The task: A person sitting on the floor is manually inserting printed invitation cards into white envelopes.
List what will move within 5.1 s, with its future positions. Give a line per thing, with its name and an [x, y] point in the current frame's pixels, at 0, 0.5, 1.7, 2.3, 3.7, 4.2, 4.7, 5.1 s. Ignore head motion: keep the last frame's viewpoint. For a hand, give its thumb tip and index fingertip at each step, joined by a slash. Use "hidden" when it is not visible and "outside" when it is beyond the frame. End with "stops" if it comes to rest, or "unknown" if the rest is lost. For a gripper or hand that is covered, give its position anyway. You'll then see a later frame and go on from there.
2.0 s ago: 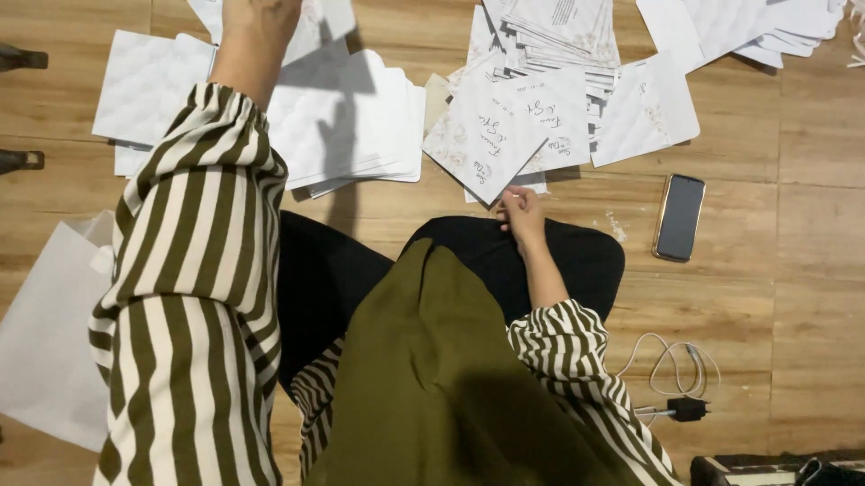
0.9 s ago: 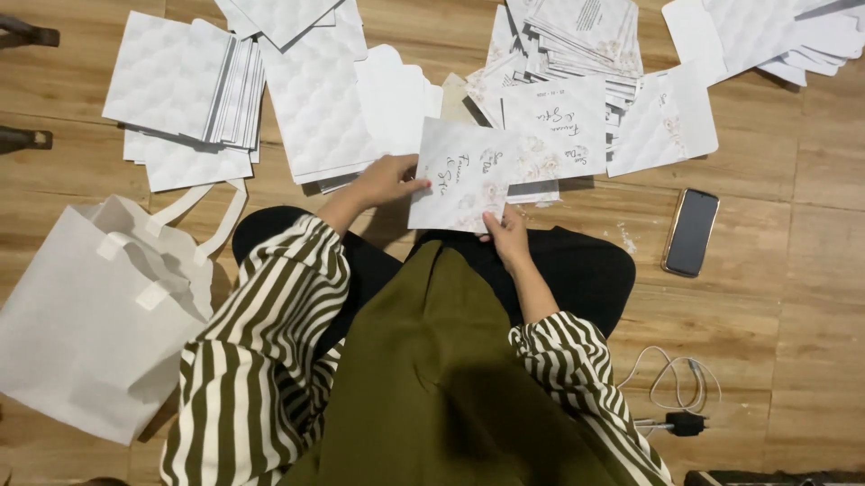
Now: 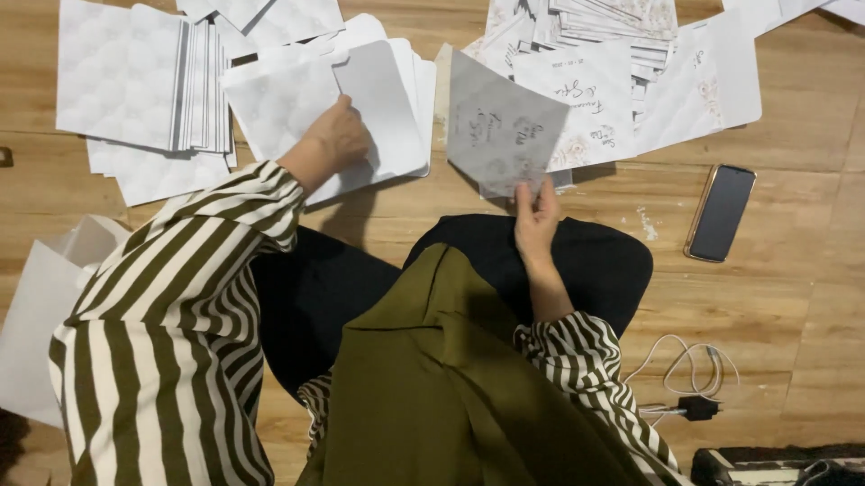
printed floral invitation card: [500, 128] [479, 163] [474, 184] [470, 198] [441, 52] hidden hidden hidden
white embossed envelope: [318, 119] [369, 174] [395, 195] [429, 214] [415, 36] outside outside outside
printed floral invitation card: [581, 101] [581, 101] [581, 101] [581, 101] [569, 95] [560, 89] [472, 137] [490, 146]
left hand: [344, 142]/[344, 143] [404, 192]/[404, 192] [427, 194]/[424, 197] [451, 207]/[447, 208] [415, 121]/[414, 64] outside [438, 158]/[440, 146] [318, 125]/[354, 105]
right hand: [517, 187]/[523, 171] [534, 197]/[541, 184] [513, 206]/[515, 199] [478, 213]/[480, 213] [566, 142]/[562, 154] [556, 146]/[551, 146] [506, 176]/[512, 174] [526, 178]/[528, 176]

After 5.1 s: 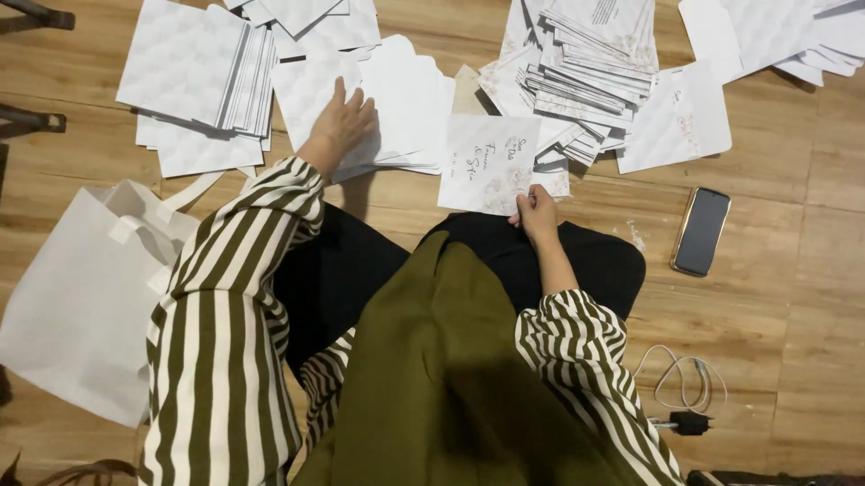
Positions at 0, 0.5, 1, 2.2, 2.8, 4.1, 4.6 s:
printed floral invitation card: [489, 165] [512, 154] [475, 151] [471, 189] [470, 207] hidden hidden
white embossed envelope: [349, 108] [329, 111] [387, 166] [409, 178] [416, 196] outside outside
stack of printed invitation cards: [597, 32] [597, 32] [597, 32] [597, 32] [597, 32] [597, 32] outside
left hand: [331, 139]/[366, 123] [335, 138]/[342, 139] [407, 193]/[408, 198] [441, 202]/[440, 203] [448, 220]/[444, 221] [365, 150]/[359, 126] [370, 113]/[364, 86]
right hand: [522, 195]/[524, 193] [541, 195]/[540, 191] [520, 189]/[523, 179] [496, 219]/[501, 209] [488, 229]/[488, 223] [511, 174]/[505, 168] [546, 12]/outside

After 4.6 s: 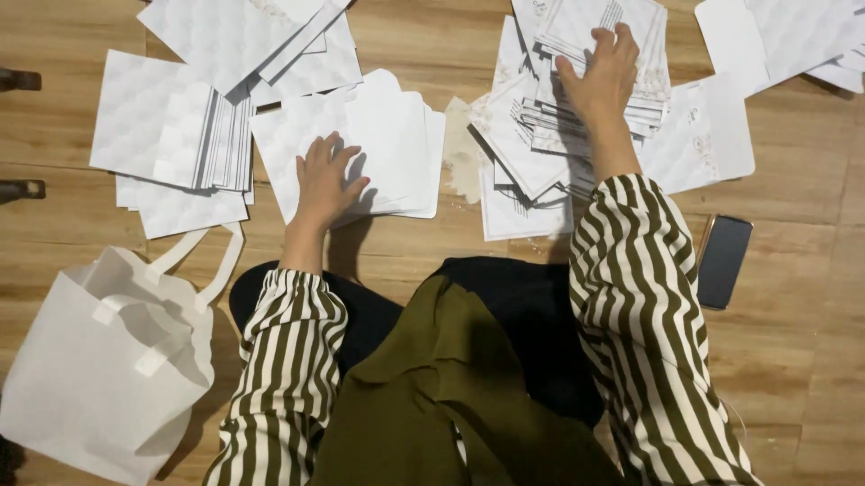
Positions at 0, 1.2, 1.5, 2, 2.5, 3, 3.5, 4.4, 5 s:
stack of printed invitation cards: [599, 47] [590, 173] [548, 194] [549, 223] [560, 211] stops
printed floral invitation card: hidden [590, 156] [546, 172] [546, 186] [535, 194] [537, 194] [543, 202] [487, 236] [493, 250]
white embossed envelope: [327, 146] [327, 146] [327, 146] [327, 146] [327, 146] [320, 157] [343, 173] [376, 211] [407, 234]
left hand: [365, 184]/[358, 153] [356, 203]/[353, 181] [363, 229]/[362, 210] [365, 233]/[364, 214] [333, 213]/[351, 196] [299, 222]/[347, 184] [355, 213]/[356, 210] [415, 261]/[419, 250] [431, 262]/[429, 262]
right hand: [561, 62]/[595, 35] [628, 196]/[652, 197] [592, 221]/[591, 215] [546, 222]/[592, 215] [552, 234]/[583, 232] [557, 233]/[576, 230] [583, 245]/[594, 235] [542, 275]/[544, 260] [539, 277]/[539, 265]

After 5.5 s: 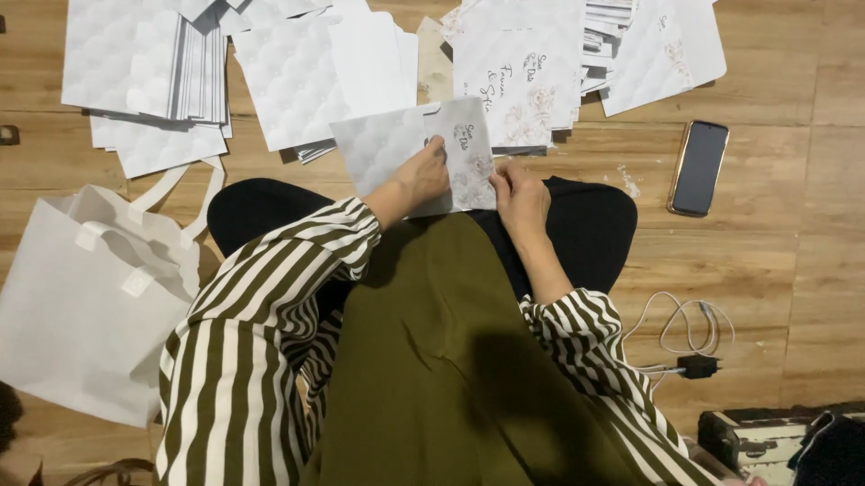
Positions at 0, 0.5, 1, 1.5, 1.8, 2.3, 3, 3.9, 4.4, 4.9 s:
printed floral invitation card: [462, 154] [466, 138] [457, 139] [444, 144] [436, 147] [448, 136] [470, 125] [461, 166] hidden hidden
white embossed envelope: [395, 158] [416, 132] [386, 149] [361, 159] [365, 159] [376, 159] [371, 158] [415, 157] [390, 109] [200, 10]
printed floral invitation card: [503, 84] [503, 84] [503, 84] [503, 84] [503, 84] [503, 84] [503, 84] [503, 84] [503, 84] [474, 111]
left hand: [431, 171]/[427, 174] [450, 150]/[441, 149] [425, 163]/[420, 166] [402, 171]/[401, 174] [402, 176]/[402, 178] [409, 170]/[410, 173] [404, 169]/[402, 171] [443, 174]/[439, 174] [384, 139]/[394, 130] [264, 32]/[266, 29]
right hand: [492, 178]/[499, 172] [480, 156]/[479, 161] [490, 158]/[490, 156] [479, 170]/[487, 147] [469, 172]/[481, 145] [486, 137]/[497, 137] [524, 148]/[531, 140] [467, 177]/[467, 173] [519, 159]/[516, 142] [521, 151]/[534, 132]

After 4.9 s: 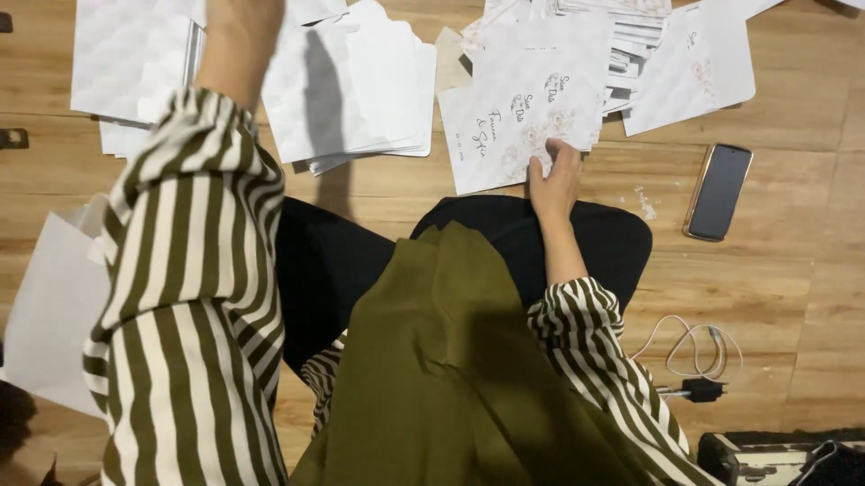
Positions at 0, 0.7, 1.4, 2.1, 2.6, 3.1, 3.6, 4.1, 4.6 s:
white embossed envelope: [210, 11] outside outside outside outside outside outside outside hidden
printed floral invitation card: [495, 134] [488, 119] [472, 116] [482, 154] [478, 181] [474, 190] [481, 204] hidden hidden
white embossed envelope: [338, 84] [332, 69] [302, 84] [374, 144] [384, 158] [398, 163] [438, 178] [413, 132] outside
left hand: [275, 33]/[277, 30] [307, 96]/[350, 84] [312, 90]/[319, 92] [407, 148]/[405, 152] [418, 171]/[416, 173] [432, 169]/[430, 172] [458, 184]/[455, 184] [402, 141]/[411, 137] outside
right hand: [536, 163]/[551, 144] [497, 163]/[535, 145] [507, 152]/[528, 138] [520, 167]/[525, 159] [515, 174]/[513, 170] [501, 186]/[509, 178] [489, 189]/[492, 191] [534, 172]/[531, 161] [545, 167]/[549, 151]

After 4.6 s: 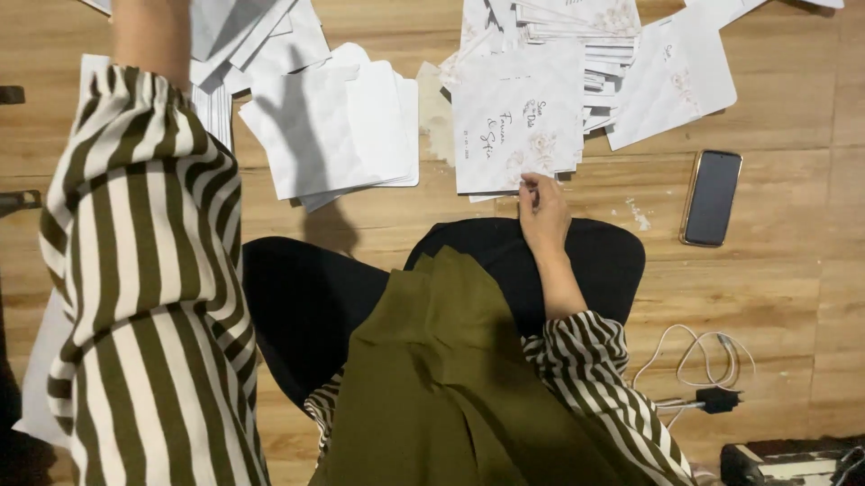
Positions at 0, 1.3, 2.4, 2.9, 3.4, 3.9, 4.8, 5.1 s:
white embossed envelope: [210, 24] [185, 32] [185, 32] [185, 32] [185, 32] [185, 32] hidden hidden
printed floral invitation card: [507, 132] [485, 142] [457, 152] [457, 158] [480, 150] [462, 200] [453, 200] [453, 202]
white embossed envelope: [328, 128] [328, 128] [324, 112] [296, 127] [383, 192] [371, 202] [386, 197] [385, 197]
left hand: [261, 42]/[273, 25] [417, 181]/[405, 127] [299, 156]/[349, 118] [291, 158]/[303, 130] [392, 198]/[393, 202] [402, 207]/[401, 210] [417, 199]/[419, 201] [424, 204]/[424, 205]
right hand: [524, 193]/[526, 177] [513, 165]/[519, 150] [494, 167]/[497, 153] [497, 170]/[500, 155] [520, 167]/[529, 152] [506, 195]/[503, 183] [485, 190]/[490, 186] [486, 191]/[488, 191]

